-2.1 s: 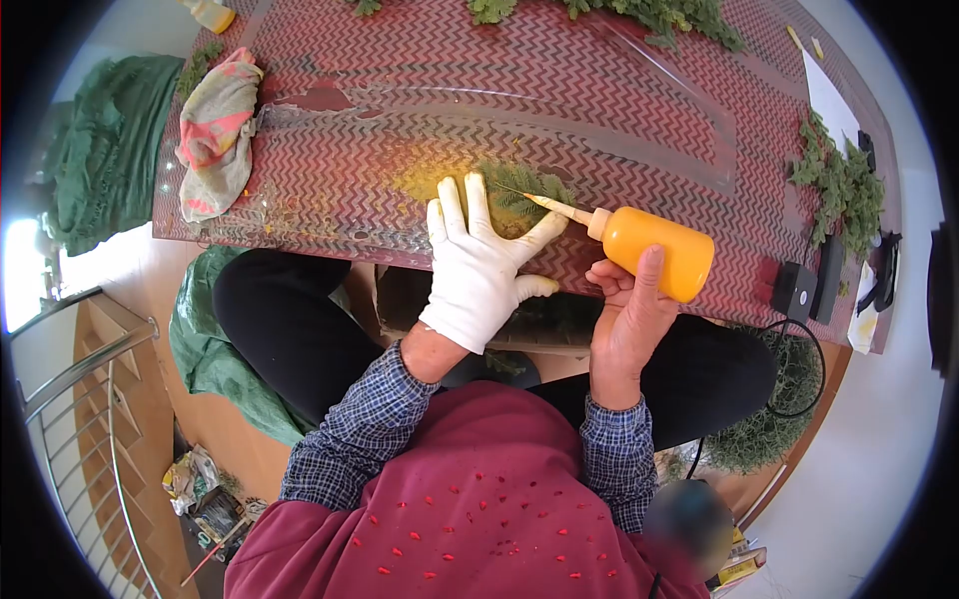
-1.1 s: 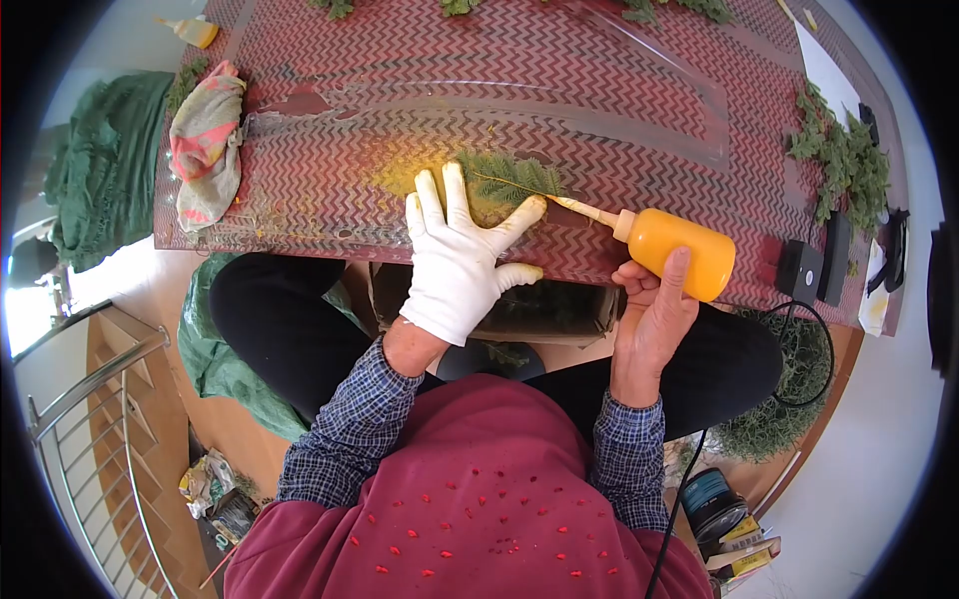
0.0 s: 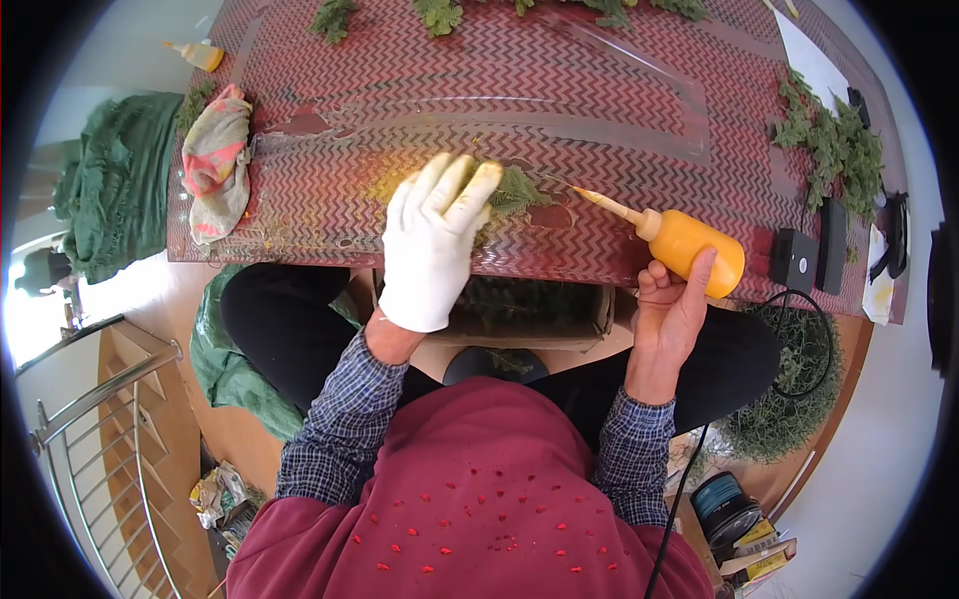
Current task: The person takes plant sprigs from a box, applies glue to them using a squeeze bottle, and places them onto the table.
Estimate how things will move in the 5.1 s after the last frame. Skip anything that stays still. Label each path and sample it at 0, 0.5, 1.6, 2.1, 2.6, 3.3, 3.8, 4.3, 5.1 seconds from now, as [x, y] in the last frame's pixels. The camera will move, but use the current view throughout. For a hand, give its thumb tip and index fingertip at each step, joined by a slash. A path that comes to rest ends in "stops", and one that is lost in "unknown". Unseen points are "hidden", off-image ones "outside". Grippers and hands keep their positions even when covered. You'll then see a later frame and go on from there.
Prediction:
large yellow squeeze bottle: [691, 250] [686, 250] [673, 249] [663, 238] [678, 242] [694, 249] [683, 243] [676, 239] [735, 240]
left hand: [486, 220]/[495, 166] [504, 228]/[507, 194] [528, 287]/[540, 223] [526, 286]/[539, 225] [526, 286]/[541, 224] [527, 286]/[541, 225] [507, 223]/[504, 166] [499, 250]/[511, 220] [494, 224]/[508, 182]
right hand: [716, 253]/[685, 238] [707, 250]/[685, 235] [696, 250]/[668, 236] [681, 237]/[660, 226] [693, 240]/[676, 229] [712, 248]/[695, 236] [706, 244]/[682, 233] [700, 239]/[671, 228] [759, 245]/[738, 222]

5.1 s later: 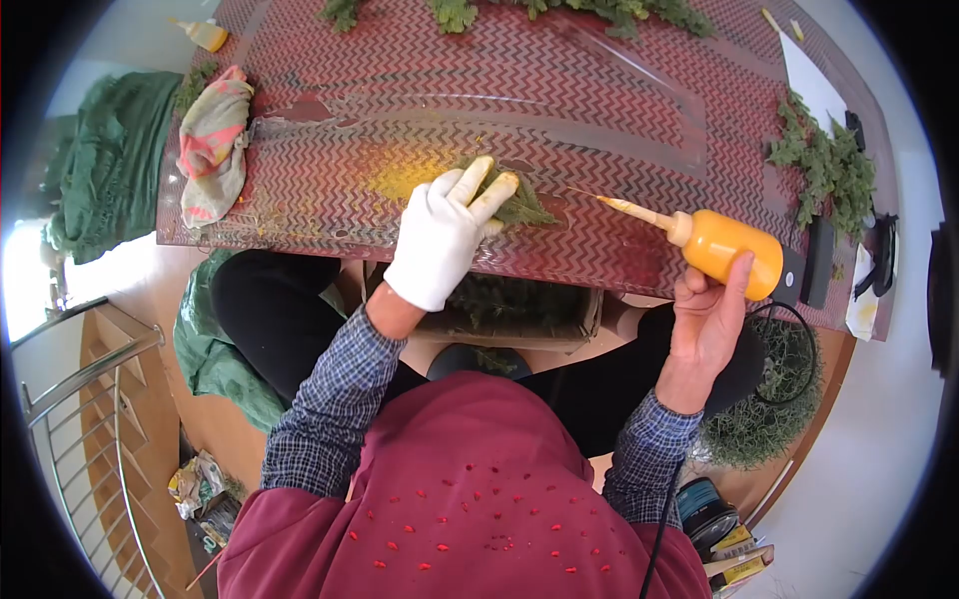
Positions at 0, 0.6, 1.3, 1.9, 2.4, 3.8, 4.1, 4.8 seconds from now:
large yellow squeeze bottle: [727, 252] [756, 262] [739, 229] [731, 230] [724, 231] [582, 206] [597, 209] [584, 210]
green plant sprig: [514, 202] [478, 296] hidden hidden hidden hidden hidden hidden
green plant sprig: hidden outside outside [485, 165] [462, 198] [452, 176] stops
left hand: [493, 224]/[511, 182] [479, 330]/[486, 291] [412, 19]/[383, 5] [422, 170]/[448, 165] [411, 175]/[427, 183] [489, 253]/[480, 188] [488, 262]/[489, 194] [489, 262]/[488, 196]
right hand: [750, 258]/[730, 235] [780, 274]/[763, 246] [764, 235]/[741, 211] unknown

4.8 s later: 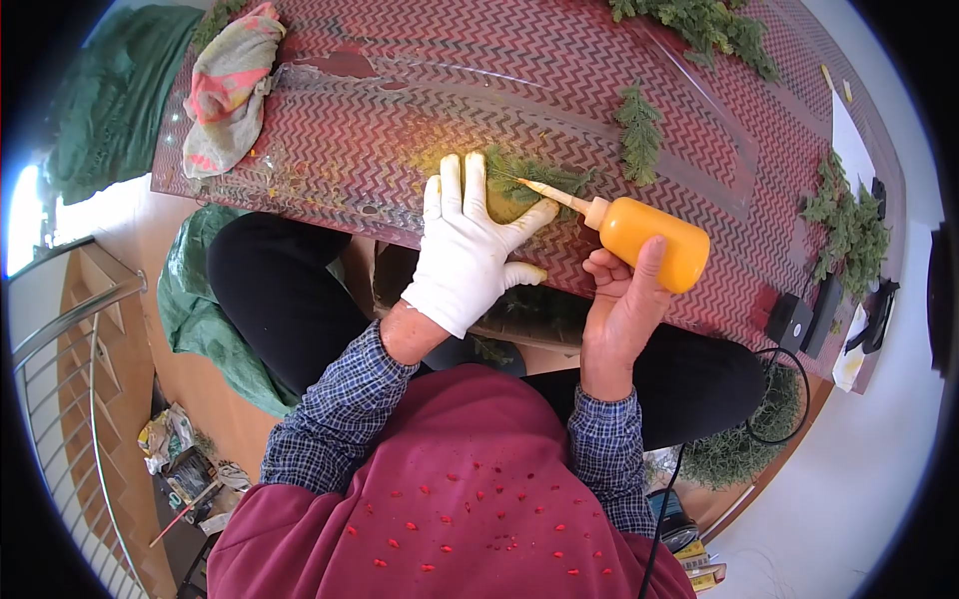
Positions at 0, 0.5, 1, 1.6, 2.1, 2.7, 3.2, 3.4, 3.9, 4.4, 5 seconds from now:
large yellow squeeze bottle: [649, 241] [675, 250] [691, 238] [709, 219] [724, 199] [734, 174] [756, 176] [799, 213] [845, 282] [846, 274] [820, 252]
green plant sprig: [527, 177] [531, 179] [533, 178] [539, 177] [544, 176] [543, 176] [542, 175] [549, 185] [593, 327] hidden hidden
green plant sprig: [638, 135] [638, 135] [638, 135] [638, 135] [638, 135] [638, 135] [638, 135] [638, 135] [638, 135] [640, 126] [518, 197]
right hand: [663, 242]/[643, 226] [683, 248]/[668, 234] [700, 234]/[687, 221] [718, 216]/[705, 206] [732, 193]/[717, 186] [740, 166]/[729, 161] [762, 167]/[753, 162] [809, 206]/[794, 193] [865, 300]/[851, 265] [865, 295]/[850, 258] [844, 266]/[824, 233]

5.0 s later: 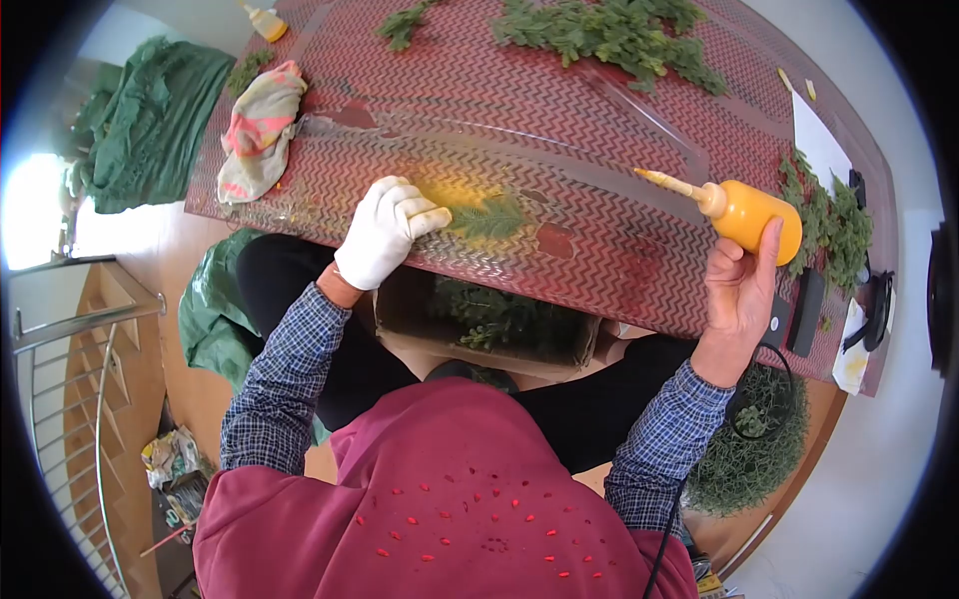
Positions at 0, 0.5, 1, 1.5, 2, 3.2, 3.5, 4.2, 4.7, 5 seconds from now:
large yellow squeeze bottle: [752, 220] [617, 271] [559, 245] [587, 259] [613, 274] [657, 304] [731, 276] [712, 253] [706, 262] [703, 263]
green plant sprig: [485, 219] [462, 230] [473, 226] [474, 226] hidden [480, 224] [490, 246] hidden hidden hidden
green plant sprig: [400, 27] [400, 27] [400, 27] [400, 27] [400, 27] [400, 27] [400, 27] [416, 12] [392, 96] [464, 227]
left hand: [423, 225]/[443, 213] [479, 286]/[473, 226] [490, 289]/[487, 228] [485, 296]/[493, 237] unknown
right hand: [779, 225]/[755, 203] [637, 273]/[617, 250] [563, 242]/[554, 236] [590, 255]/[582, 247] [616, 271]/[607, 261] [668, 305]/[649, 289] [745, 284]/[729, 256] [732, 256]/[711, 240] [728, 264]/[707, 244] [724, 266]/[707, 247]

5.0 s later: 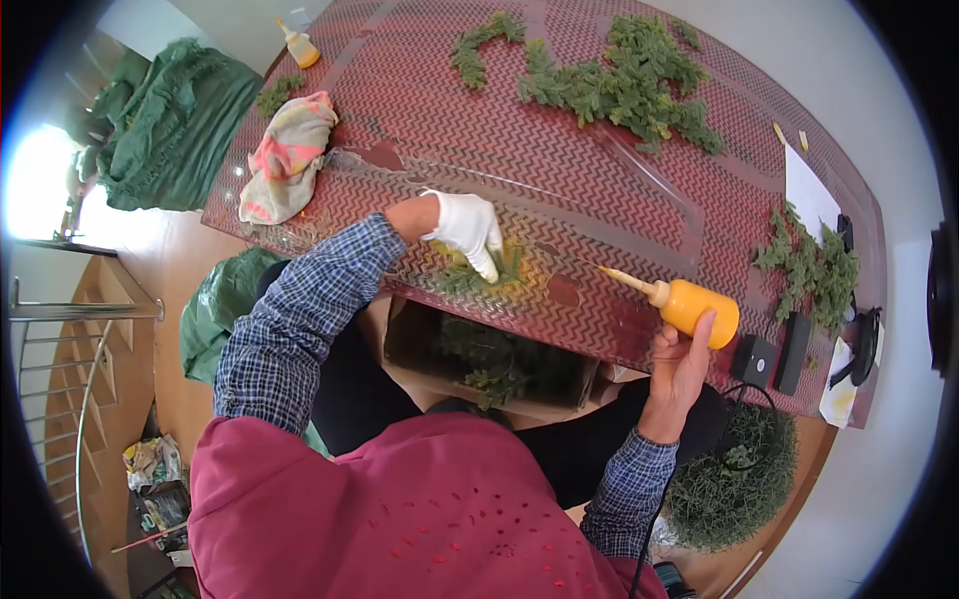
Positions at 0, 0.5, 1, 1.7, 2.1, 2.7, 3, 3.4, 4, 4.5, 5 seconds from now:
large yellow squeeze bottle: [695, 311] [685, 307] [561, 243] [568, 245] [593, 257] [610, 283] [598, 274] [614, 292] [625, 306] [634, 313] [712, 308]
green plant sprig: [479, 273] [489, 256] [477, 260] [478, 257] [485, 260] [486, 260] [486, 260] [488, 260] [488, 261] [488, 261] [506, 364]
left hand: [488, 278]/[490, 259] [483, 279]/[471, 236] [496, 321]/[484, 262] [495, 320]/[487, 262] [501, 325]/[494, 263] [501, 327]/[499, 268] stops
right hand: [714, 314]/[699, 298] [701, 309]/[682, 291] [568, 240]/[557, 240] [572, 238]/[564, 239] [595, 251]/[588, 249] [615, 279]/[607, 274] [606, 271]/[596, 265] [621, 288]/[612, 282] [634, 304]/[623, 296] [643, 310]/[633, 302] [730, 310]/[712, 293]

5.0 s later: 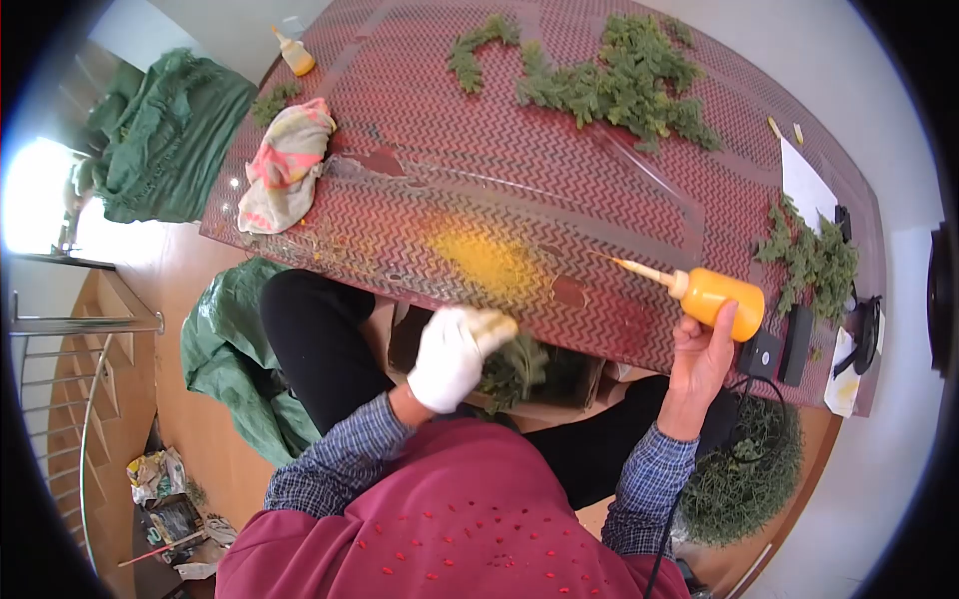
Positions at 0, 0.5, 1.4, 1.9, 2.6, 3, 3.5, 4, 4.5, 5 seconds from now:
large yellow squeeze bottle: [718, 302] [707, 293] [694, 296] [680, 303] [608, 306] [590, 300] [606, 311] [629, 325] [642, 332] [648, 337]
green plant sprig: [465, 66] [465, 66] [490, 281] [502, 286] [502, 276] [501, 272] [505, 277] [512, 276] [516, 277] hidden
left hand: [486, 343]/[510, 326] [482, 92]/[454, 84] [447, 259]/[466, 244] [484, 338]/[505, 293] [523, 331]/[521, 278] [520, 329]/[520, 276] [512, 347]/[529, 295] stops
right hand: [736, 304]/[717, 288] [729, 297]/[713, 280] [716, 300]/[699, 282] [704, 306]/[686, 287] [620, 305]/[605, 296] [595, 297]/[586, 292] [610, 308]/[604, 301] [633, 324]/[623, 314] [648, 331]/[637, 321] [659, 336]/[645, 327]

